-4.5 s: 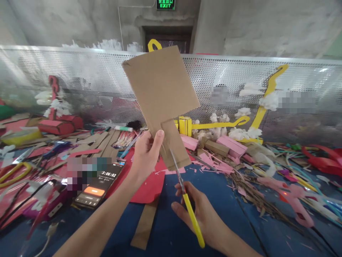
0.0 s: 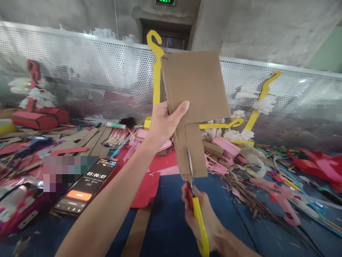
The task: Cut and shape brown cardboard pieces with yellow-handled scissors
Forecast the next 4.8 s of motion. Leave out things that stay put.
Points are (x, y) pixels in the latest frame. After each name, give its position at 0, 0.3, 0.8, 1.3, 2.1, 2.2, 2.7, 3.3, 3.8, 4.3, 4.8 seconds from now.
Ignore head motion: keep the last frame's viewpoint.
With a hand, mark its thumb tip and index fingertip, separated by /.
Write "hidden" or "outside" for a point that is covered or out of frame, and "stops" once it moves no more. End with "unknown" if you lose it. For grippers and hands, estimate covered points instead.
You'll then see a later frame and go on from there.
yellow-handled scissors: (194, 197) (194, 197) (190, 190) (196, 172) (214, 165) (221, 168) (203, 178) (189, 189) (188, 190) (187, 190) (190, 189)
large brown cardboard sheet: (194, 91) (194, 93) (174, 94) (159, 145) stops
short brown cardboard strip: hidden hidden hidden (172, 170) (179, 166) (179, 170) (175, 178) (172, 169) (173, 171) (172, 172) (174, 174)
left hand: (190, 103)/(184, 115) (190, 103)/(182, 115) (171, 100)/(166, 111) (152, 140)/(149, 129) (177, 158)/(175, 164) (177, 162)/(173, 169) (175, 172)/(171, 172) (171, 169)/(168, 170) (172, 172)/(173, 170) (170, 171)/(171, 170) (177, 177)/(172, 178)
right hand: (179, 206)/(185, 202) (184, 213)/(185, 203) (181, 204)/(185, 198) (197, 179)/(198, 167) (203, 168)/(208, 173) (205, 167)/(209, 174) (194, 185)/(198, 177) (189, 200)/(191, 191) (189, 204)/(190, 189) (190, 203)/(190, 192) (185, 204)/(192, 184)

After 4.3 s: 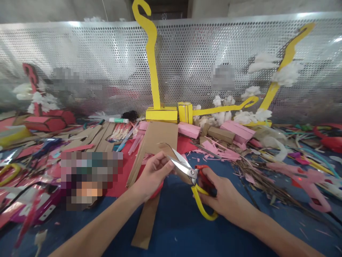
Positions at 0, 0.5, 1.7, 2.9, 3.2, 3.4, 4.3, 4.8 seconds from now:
short brown cardboard strip: (175, 163) (177, 165) (178, 169) (175, 166) (177, 175) (177, 175) (180, 179) (181, 180)
left hand: (173, 162)/(175, 161) (180, 168)/(176, 170) (172, 162)/(174, 164) (167, 155)/(170, 151) (173, 160)/(172, 166) (171, 160)/(171, 160) (177, 163)/(176, 162) (175, 161)/(174, 161)
right hand: (198, 193)/(197, 181) (193, 194)/(199, 173) (197, 191)/(199, 174) (196, 197)/(199, 180) (197, 199)/(196, 188) (195, 200)/(198, 190) (194, 196)/(197, 178) (195, 198)/(196, 182)

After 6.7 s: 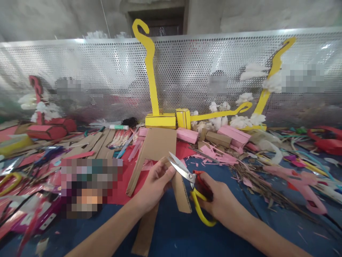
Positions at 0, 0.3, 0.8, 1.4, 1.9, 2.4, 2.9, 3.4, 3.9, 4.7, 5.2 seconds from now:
yellow-handled scissors: (193, 183) (196, 183) (197, 185) (198, 185) (199, 184) (200, 185) (203, 176) (203, 174) (201, 176) (202, 174) (203, 172)
short brown cardboard strip: (180, 188) (182, 194) (183, 193) (185, 201) (185, 202) (186, 205) (181, 188) (170, 186) (169, 185) (171, 183) (169, 163)
left hand: (175, 167)/(177, 166) (179, 174)/(182, 171) (180, 174)/(183, 171) (185, 181)/(190, 176) (184, 180)/(187, 177) (188, 183)/(192, 182) (180, 170)/(182, 167) (173, 164)/(174, 166) (172, 164)/(173, 164) (175, 174)/(177, 169) (165, 166)/(173, 151)
right hand: (194, 196)/(200, 191) (194, 197)/(197, 179) (194, 195)/(203, 190) (197, 192)/(200, 183) (194, 190)/(205, 188) (196, 191)/(202, 184) (195, 180)/(210, 182) (198, 178)/(209, 180) (196, 185)/(207, 182) (196, 181)/(208, 180) (198, 178)/(208, 178)

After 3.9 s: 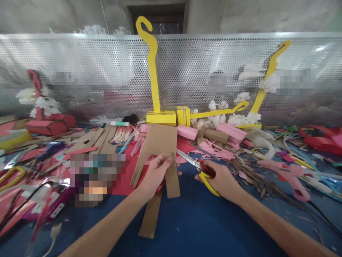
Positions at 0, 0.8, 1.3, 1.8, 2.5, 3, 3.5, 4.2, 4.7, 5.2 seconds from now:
yellow-handled scissors: (200, 169) (201, 168) (202, 165) (203, 169) (196, 175) (196, 175) (196, 175) (197, 175) (199, 174) (196, 174)
short brown cardboard strip: (172, 176) (174, 175) (171, 156) (165, 141) (166, 147) stops
left hand: (175, 157)/(175, 158) (178, 167)/(179, 162) (168, 159)/(175, 146) (172, 154)/(169, 148) (180, 161)/(178, 156) (180, 160)/(178, 153) (181, 160)/(177, 154) (179, 161)/(176, 155) (179, 160)/(177, 156) (179, 163)/(179, 158)
right hand: (196, 177)/(206, 175) (196, 174)/(207, 173) (198, 171)/(207, 171) (197, 175)/(204, 170) (193, 185)/(199, 173) (192, 186)/(198, 171) (193, 186)/(198, 171) (192, 184)/(202, 179) (192, 180)/(208, 181) (192, 183)/(199, 174)

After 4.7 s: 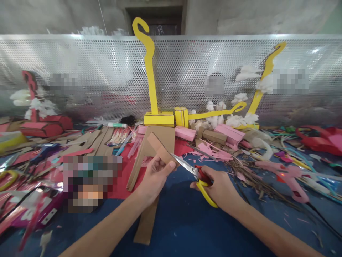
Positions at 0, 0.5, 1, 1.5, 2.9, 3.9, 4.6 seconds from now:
short brown cardboard strip: (161, 150) (163, 150) (162, 150) (160, 150) (163, 154) (166, 156) (167, 155)
left hand: (175, 162)/(173, 158) (176, 165)/(177, 160) (176, 166)/(176, 163) (170, 159)/(171, 153) (171, 160)/(168, 163) (175, 164)/(173, 165) (175, 163)/(173, 162)
right hand: (189, 182)/(206, 184) (190, 186)/(196, 176) (190, 190)/(201, 185) (189, 185)/(199, 179) (187, 189)/(204, 188) (188, 193)/(201, 185) (190, 186)/(195, 176)

